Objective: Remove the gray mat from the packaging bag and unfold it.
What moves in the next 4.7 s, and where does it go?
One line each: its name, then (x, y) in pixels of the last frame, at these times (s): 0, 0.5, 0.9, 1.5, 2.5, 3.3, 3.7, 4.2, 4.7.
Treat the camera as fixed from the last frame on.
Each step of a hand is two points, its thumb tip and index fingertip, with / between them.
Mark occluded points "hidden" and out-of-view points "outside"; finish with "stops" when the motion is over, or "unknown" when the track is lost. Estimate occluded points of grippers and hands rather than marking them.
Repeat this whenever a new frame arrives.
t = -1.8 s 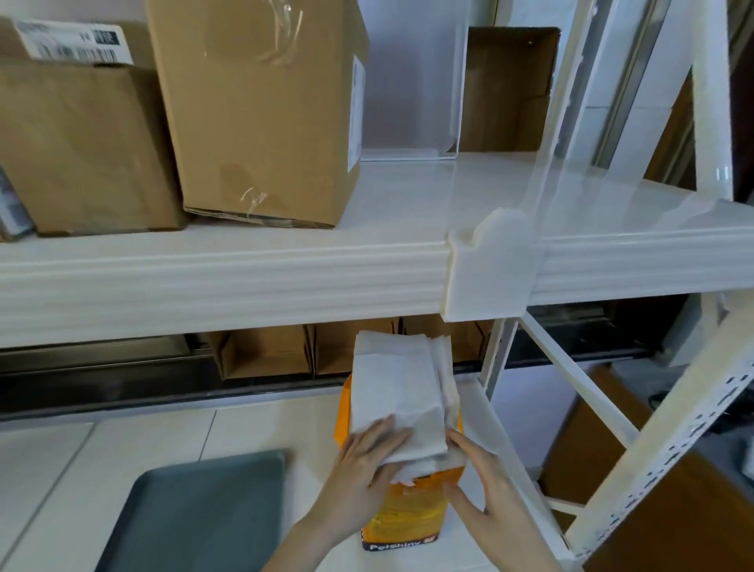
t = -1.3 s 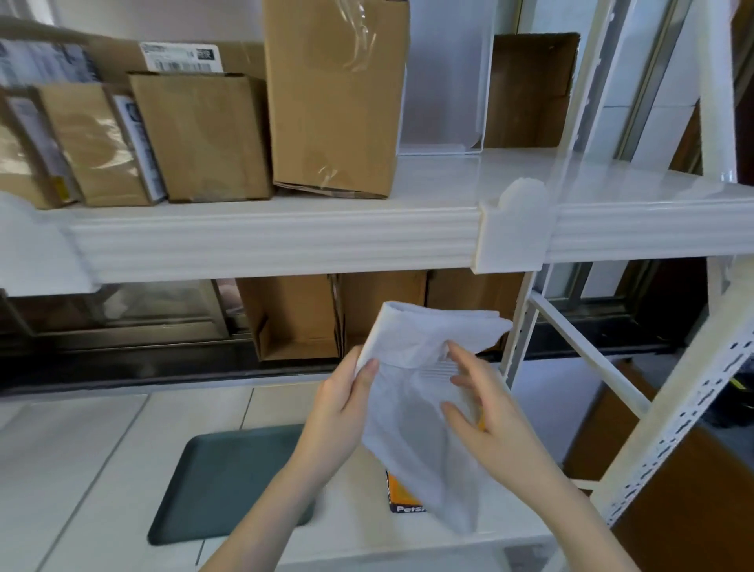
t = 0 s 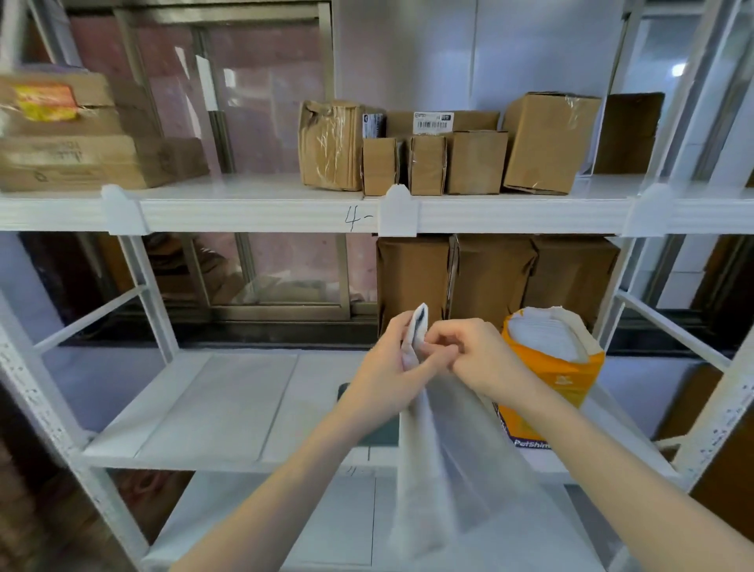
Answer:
gray mat with white border: (448, 448) (424, 453) (449, 435) (512, 474) (445, 457) (420, 445) (386, 440) (392, 433) (424, 428)
left hand: (453, 344)/(431, 312) (387, 355)/(404, 348) (413, 332)/(414, 341) (469, 330)/(450, 367) (364, 318)/(375, 313) (409, 331)/(397, 346) (408, 303)/(393, 324) (405, 327)/(391, 335) (405, 272)/(421, 299)
right hand: (429, 351)/(425, 364) (454, 334)/(452, 346) (459, 341)/(477, 346) (443, 344)/(467, 355) (462, 344)/(464, 360) (473, 335)/(491, 350) (437, 333)/(445, 324) (468, 321)/(461, 332) (434, 302)/(435, 254)

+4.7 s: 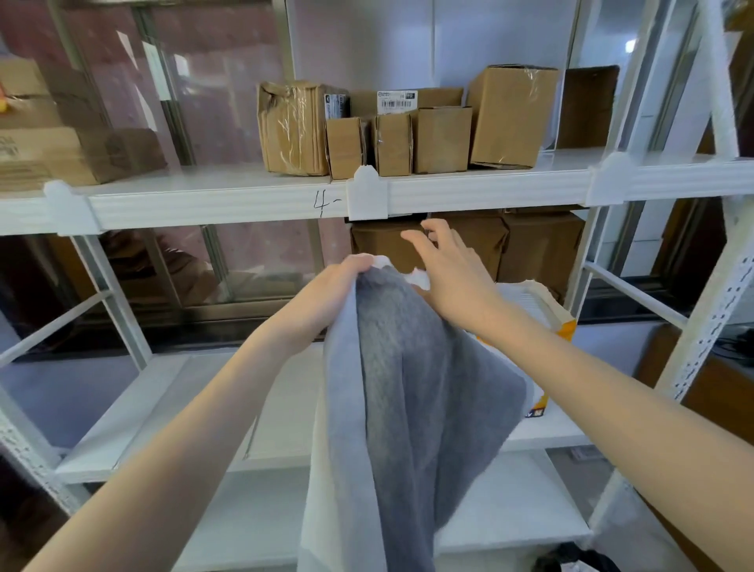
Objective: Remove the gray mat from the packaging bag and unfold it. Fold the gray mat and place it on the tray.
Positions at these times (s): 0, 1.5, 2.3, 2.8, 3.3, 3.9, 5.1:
gray mat with white border: (406, 407) (374, 396) (362, 422) (365, 427) (389, 384) (416, 385) (438, 374)
left hand: (376, 253)/(394, 279) (325, 273)/(324, 253) (312, 282)/(309, 274) (254, 298)/(262, 302) (239, 328)/(238, 316) (246, 326)/(272, 325) (292, 359)/(283, 347)
right hand: (409, 282)/(406, 234) (416, 431)/(414, 448) (400, 485)/(392, 482) (486, 370)/(492, 362) (499, 330)/(491, 304) (525, 294)/(516, 283) (547, 273)/(542, 274)

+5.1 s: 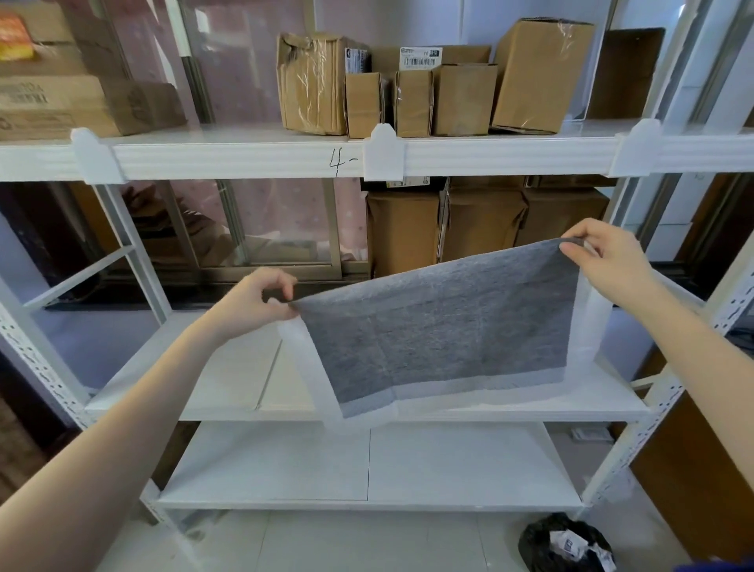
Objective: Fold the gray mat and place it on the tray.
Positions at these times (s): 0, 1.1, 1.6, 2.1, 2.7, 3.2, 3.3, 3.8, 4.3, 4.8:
gray mat with white border: (442, 334) (400, 349) (354, 350) (419, 348) (375, 339) (403, 344) (407, 337) (387, 269) (381, 350) (381, 356)
left hand: (303, 312)/(294, 300) (379, 272)/(410, 281) (357, 265)/(386, 264) (361, 275)/(338, 260) (332, 260)/(334, 214) (380, 309)/(380, 306) (382, 300)/(384, 303) (349, 291)/(367, 272) (347, 381)/(362, 364) (368, 387)/(357, 377)
right hand: (559, 241)/(554, 242) (452, 288)/(448, 299) (404, 322)/(390, 279) (409, 298)/(408, 297) (423, 316)/(413, 307) (420, 316)/(420, 322) (421, 308)/(419, 315) (430, 283)/(406, 266) (414, 372)/(397, 360) (394, 383)/(395, 378)

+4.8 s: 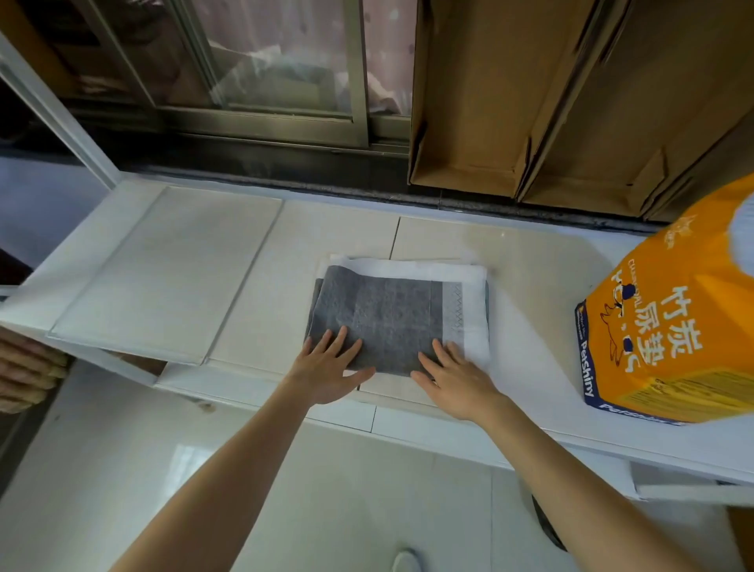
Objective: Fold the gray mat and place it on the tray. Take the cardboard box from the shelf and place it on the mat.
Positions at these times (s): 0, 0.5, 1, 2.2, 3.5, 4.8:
left hand: (371, 367)/(359, 336) (396, 341)/(386, 282) (339, 354)/(363, 218) unknown
right hand: (415, 371)/(419, 350) (441, 331)/(446, 289) (452, 308)/(477, 189) unknown

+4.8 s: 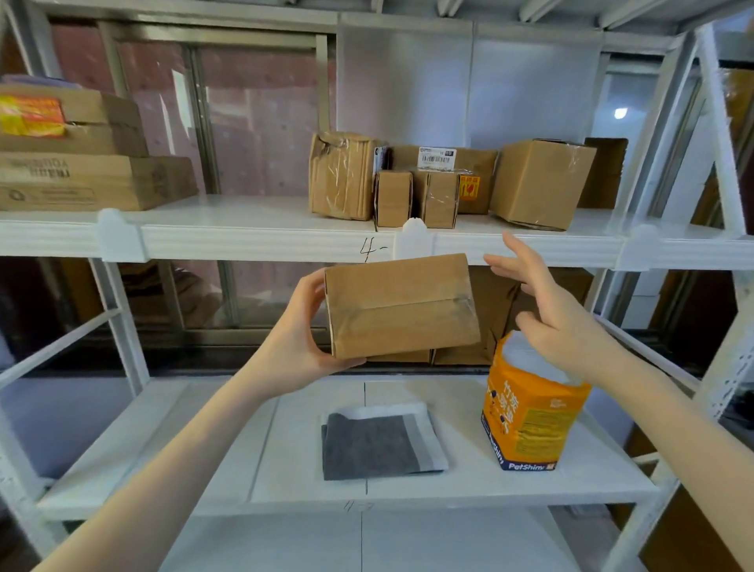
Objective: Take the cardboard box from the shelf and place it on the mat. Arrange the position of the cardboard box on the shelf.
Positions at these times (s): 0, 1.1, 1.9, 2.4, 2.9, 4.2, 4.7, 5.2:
small plain cardboard box: (401, 307) (402, 385) (379, 429) (383, 431) (383, 431) hidden hidden hidden
crumpled taped cardboard box: (344, 176) (344, 176) (344, 176) (344, 176) (344, 176) (343, 180) (290, 146) (200, 167)
left hand: (367, 361)/(344, 273) (372, 362)/(366, 383) (370, 429)/(349, 415) (387, 427)/(386, 404) (405, 364)/(405, 327) (346, 176)/(314, 117) (289, 148)/(264, 90) (189, 156)/(167, 108)
right hand: (510, 312)/(495, 233) (452, 378)/(436, 370) (401, 425)/(402, 431) (408, 415)/(408, 399) (426, 355)/(422, 324) (354, 168)/(363, 122) (289, 140)/(298, 92) (196, 149)/(203, 111)

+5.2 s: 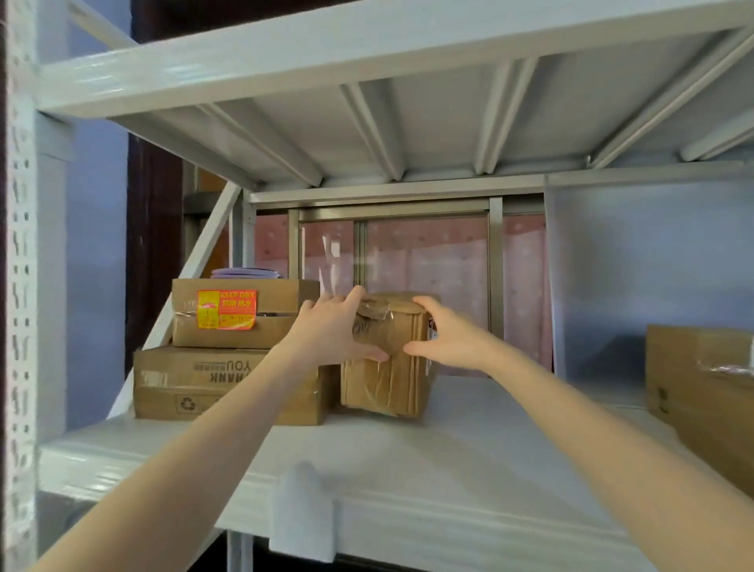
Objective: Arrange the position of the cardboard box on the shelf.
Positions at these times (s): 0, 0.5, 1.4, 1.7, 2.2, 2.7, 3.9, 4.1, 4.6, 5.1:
crumpled taped cardboard box: (386, 356) (366, 363) stops
cardboard box with barcode label and yellow sticker: (707, 354) (707, 354) (707, 354) (707, 354) (731, 360) (666, 271) (452, 380) (453, 382) (450, 379) (473, 389)
left hand: (390, 354)/(366, 293) (401, 339)/(376, 278) outside/(713, 290) (747, 364)/(683, 313) (732, 355)/(667, 310) (698, 266)/(620, 219) (481, 350)/(433, 317) (450, 328)/(414, 289) (435, 342)/(398, 302) (605, 314)/(559, 264)
right hand: (403, 346)/(409, 295) (395, 349)/(410, 281) outside outside outside/(751, 313) (741, 241)/(713, 200) (485, 365)/(468, 320) (486, 318)/(468, 300) (458, 366)/(445, 314) (581, 323)/(565, 275)

